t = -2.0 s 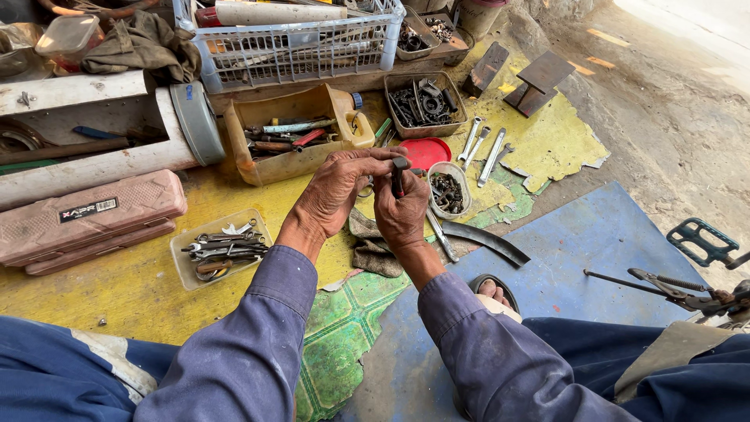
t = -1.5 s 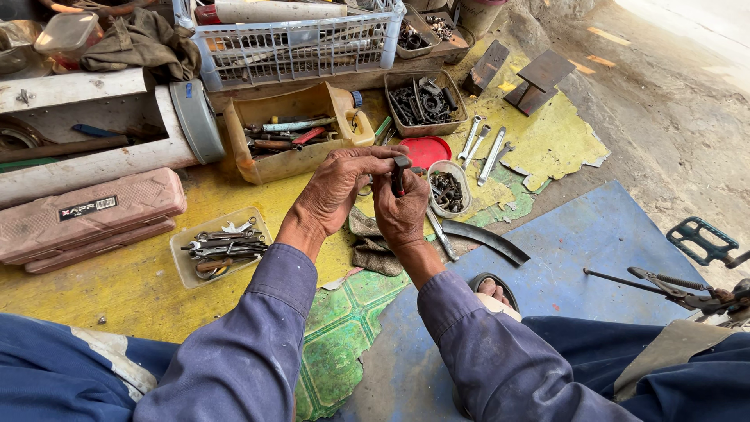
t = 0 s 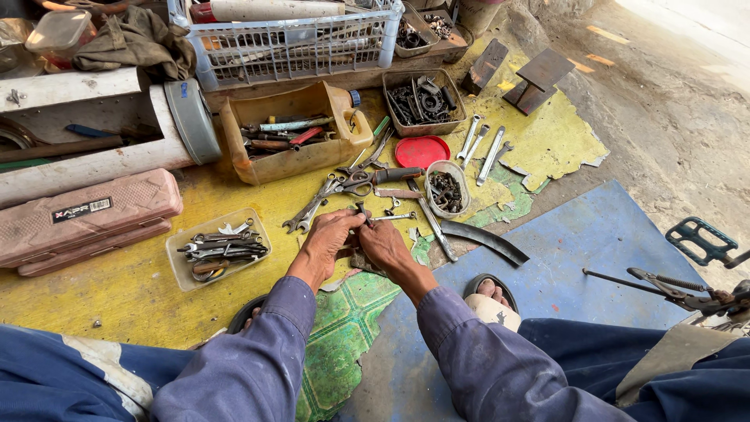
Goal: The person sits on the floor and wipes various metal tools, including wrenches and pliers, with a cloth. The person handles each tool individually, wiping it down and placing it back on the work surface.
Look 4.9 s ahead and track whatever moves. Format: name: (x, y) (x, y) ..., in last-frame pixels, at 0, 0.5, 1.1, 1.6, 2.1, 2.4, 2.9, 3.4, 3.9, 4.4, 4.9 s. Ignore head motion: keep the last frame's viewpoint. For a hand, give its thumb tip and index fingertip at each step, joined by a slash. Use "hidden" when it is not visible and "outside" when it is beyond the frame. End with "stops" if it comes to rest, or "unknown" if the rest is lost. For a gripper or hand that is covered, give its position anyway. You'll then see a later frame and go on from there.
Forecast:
black-handled pliers: (362, 218) (344, 237) (323, 240) (324, 236) (322, 233) (318, 225) (316, 201) (312, 204) (315, 205) (313, 209) (312, 231)
left hand: (361, 216)/(367, 218) (347, 219)/(348, 223) (316, 219)/(316, 221) (316, 221)/(319, 224) (316, 220)/(319, 225) (312, 209)/(313, 213) (316, 179)/(321, 187) (313, 184)/(316, 191) (317, 185)/(319, 192) (316, 191)/(317, 197) (313, 214)/(313, 220)
right hand: (363, 225)/(365, 243) (344, 231)/(339, 243) (350, 223)/(345, 234) (346, 208)/(348, 201) (339, 209)/(341, 204) (337, 187)/(339, 190) (328, 176)/(324, 181) (326, 181)/(326, 188) (325, 183)/(323, 188) (326, 191)/(323, 189) (324, 210)/(321, 212)

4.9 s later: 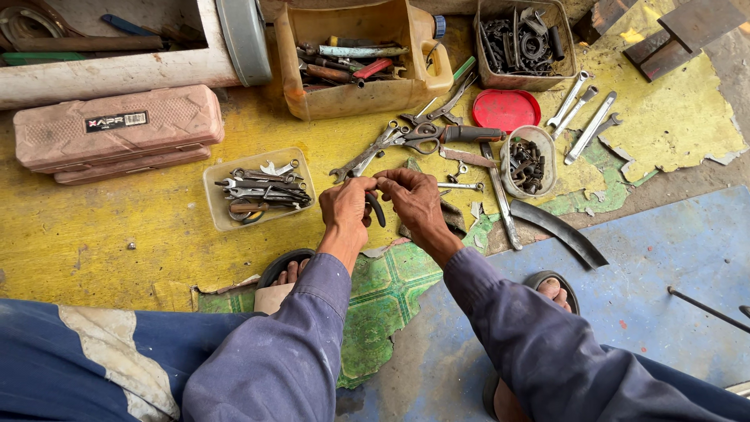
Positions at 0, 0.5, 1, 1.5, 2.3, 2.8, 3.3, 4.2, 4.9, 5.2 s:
black-handled pliers: (367, 199) (293, 197) (287, 189) (365, 184) (397, 214) (415, 204) (405, 205) (404, 179) (351, 158) (395, 190)
dirty olive-brown cloth: (445, 220) (445, 220) (445, 220) (445, 220) (457, 259) (471, 308) (479, 322) (530, 281) (500, 280) (561, 335)
left hand: (370, 181)/(369, 187) (289, 179)/(291, 188) (276, 173)/(279, 178) (359, 167)/(364, 167) (388, 169)/(396, 195) (433, 174)/(420, 186) (420, 169)/(414, 190) (423, 153)/(409, 161) (371, 111)/(350, 137) (407, 133)/(392, 165)
right hand: (384, 177)/(379, 178) (377, 155)/(385, 152) (479, 144)/(472, 142) (501, 167)/(496, 168) (473, 183)/(449, 185) (464, 183)/(434, 188) (478, 194)/(446, 189) (522, 130)/(487, 152) (567, 137)/(535, 142) (555, 137)/(512, 137)

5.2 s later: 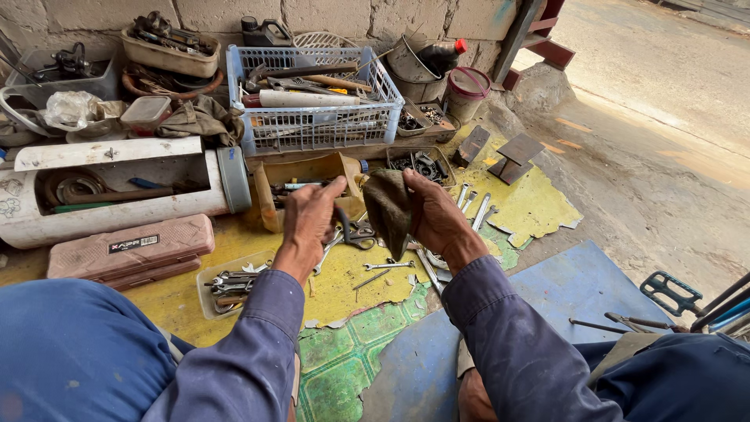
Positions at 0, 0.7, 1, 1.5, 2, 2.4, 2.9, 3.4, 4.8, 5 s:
black-handled pliers: (334, 213) (348, 223) (342, 219) (336, 218) (336, 225) (335, 236) (322, 234) (296, 251) (237, 277) (241, 276)
dirty olive-brown cloth: (389, 209) (374, 230) (356, 221) (352, 247) (352, 258) (357, 249) (353, 262) (356, 262) (374, 259) (374, 259)
left hand: (335, 180)/(330, 200) (339, 176)/(358, 198) (336, 185)/(342, 195) (332, 194)/(337, 194) (331, 203)/(334, 209) (333, 216)/(333, 223) (317, 217)/(316, 219) (283, 243)/(288, 243) (226, 270)/(236, 261) (223, 270)/(236, 271)
right hand: (408, 171)/(390, 176) (372, 189)/(373, 198) (368, 193)/(359, 197) (362, 201)/(345, 212) (353, 213)/(351, 217) (349, 222)/(355, 218) (348, 225)/(346, 231) (357, 228)/(357, 237) (377, 228)/(376, 235) (378, 228)/(376, 236)

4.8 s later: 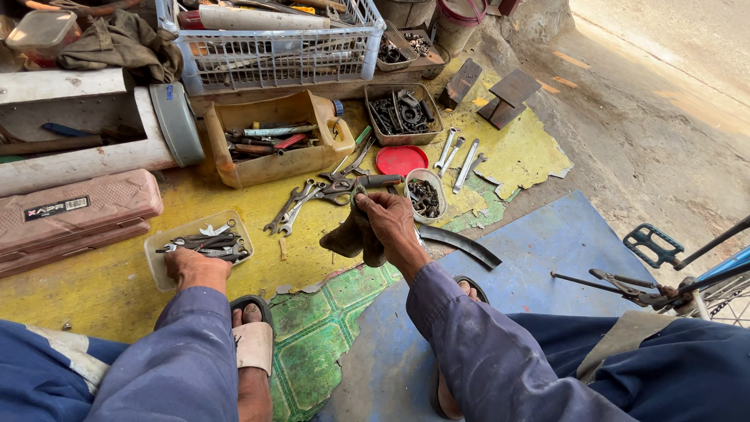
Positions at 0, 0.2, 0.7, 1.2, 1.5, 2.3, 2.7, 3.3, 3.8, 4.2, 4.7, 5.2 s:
dirty olive-brown cloth: (355, 232) (355, 233) (357, 232) (363, 224) (366, 225) (384, 174) (437, 125) (437, 143) (436, 126) (432, 114) (434, 118) (437, 124)
silver combination wrench: (300, 207) (300, 207) (300, 207) (300, 207) (312, 197) (380, 115) (432, 132) (420, 136) (448, 134) (430, 125) (429, 120) (455, 80)
left hand: (181, 240)/(192, 229) (177, 241)/(194, 241) (238, 221)/(242, 220) (295, 218)/(291, 210) (300, 219)/(299, 211) (372, 145)/(368, 152) (429, 149)/(421, 153) (417, 141)/(416, 157) (423, 145)/(433, 158) (418, 127)/(428, 140) (420, 109)/(432, 137) (418, 115)/(421, 136)
right hand: (359, 196)/(357, 203) (359, 197)/(357, 204) (366, 195)/(361, 203) (382, 192)/(377, 193) (383, 196)/(380, 194) (405, 140)/(395, 135) (453, 89)/(446, 92) (456, 94)/(443, 103) (490, 84)/(473, 91) (472, 69)/(443, 89) (456, 74)/(436, 91) (462, 69)/(443, 79)

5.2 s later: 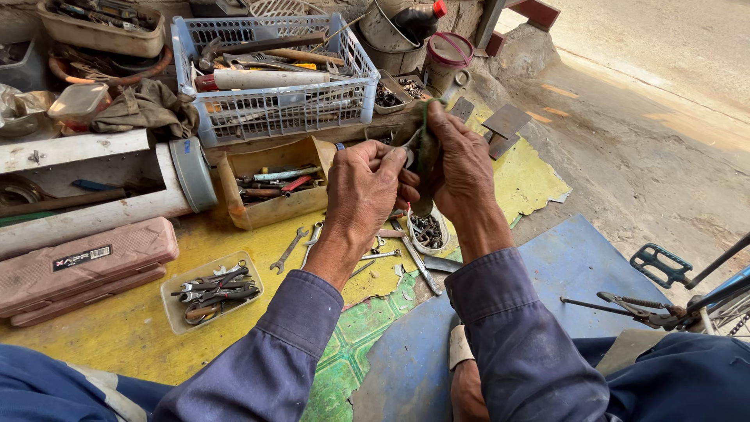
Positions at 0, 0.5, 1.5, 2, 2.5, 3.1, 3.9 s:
dirty olive-brown cloth: (422, 155) (382, 182) (360, 208) (361, 204) (365, 203) (358, 197) (348, 222)
silver combination wrench: (434, 117) (403, 105) (350, 125) (340, 124) (324, 123) (352, 144) (328, 145)
left hand: (403, 149)/(408, 166) (372, 126)/(373, 158) (344, 105)/(356, 121) (328, 103)/(340, 114) (292, 97)/(309, 108) (343, 119)/(356, 126) (311, 114)/(322, 118)
right hand: (438, 108)/(423, 117) (398, 124)/(387, 141) (367, 149)/(357, 158) (369, 145)/(362, 155) (391, 135)/(374, 153) (370, 144)/(356, 147) (344, 159)/(332, 170)

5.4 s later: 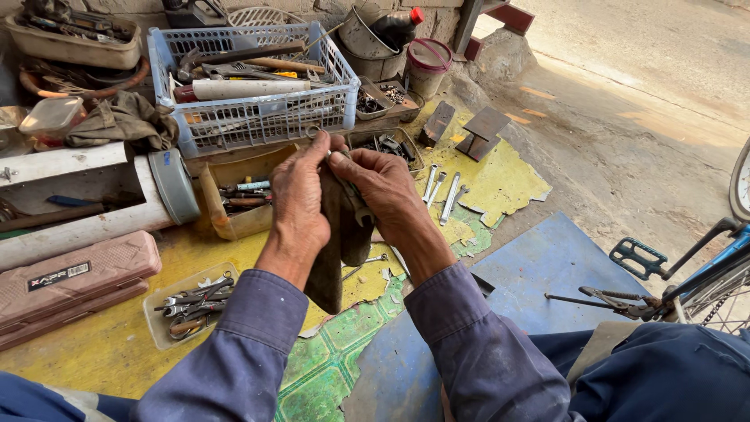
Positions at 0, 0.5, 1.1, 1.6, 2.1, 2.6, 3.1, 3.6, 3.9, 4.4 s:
dirty olive-brown cloth: (340, 234) (339, 225) (336, 231) (339, 229) (352, 221) (331, 248) (337, 230) (356, 212) (355, 218) (350, 214)
silver combination wrench: (341, 178) (329, 173) (325, 168) (325, 174) (353, 189) (293, 162) (327, 168) (369, 169) (364, 172) (353, 193)
left hand: (321, 136)/(336, 141) (303, 135)/(317, 141) (301, 134)/(316, 139) (308, 144)/(323, 149) (325, 142)/(340, 148) (257, 129)/(276, 131) (307, 126)/(330, 138) (356, 162)/(363, 169) (349, 159)/(347, 177) (334, 152)/(328, 159)
right hand: (336, 156)/(332, 169) (328, 167)/(328, 179) (329, 168)/(329, 179) (329, 175)/(329, 183) (341, 162)/(336, 172) (320, 180)/(323, 192) (333, 170)/(329, 176) (365, 153)/(364, 155) (361, 153)/(361, 162) (341, 177)/(342, 173)

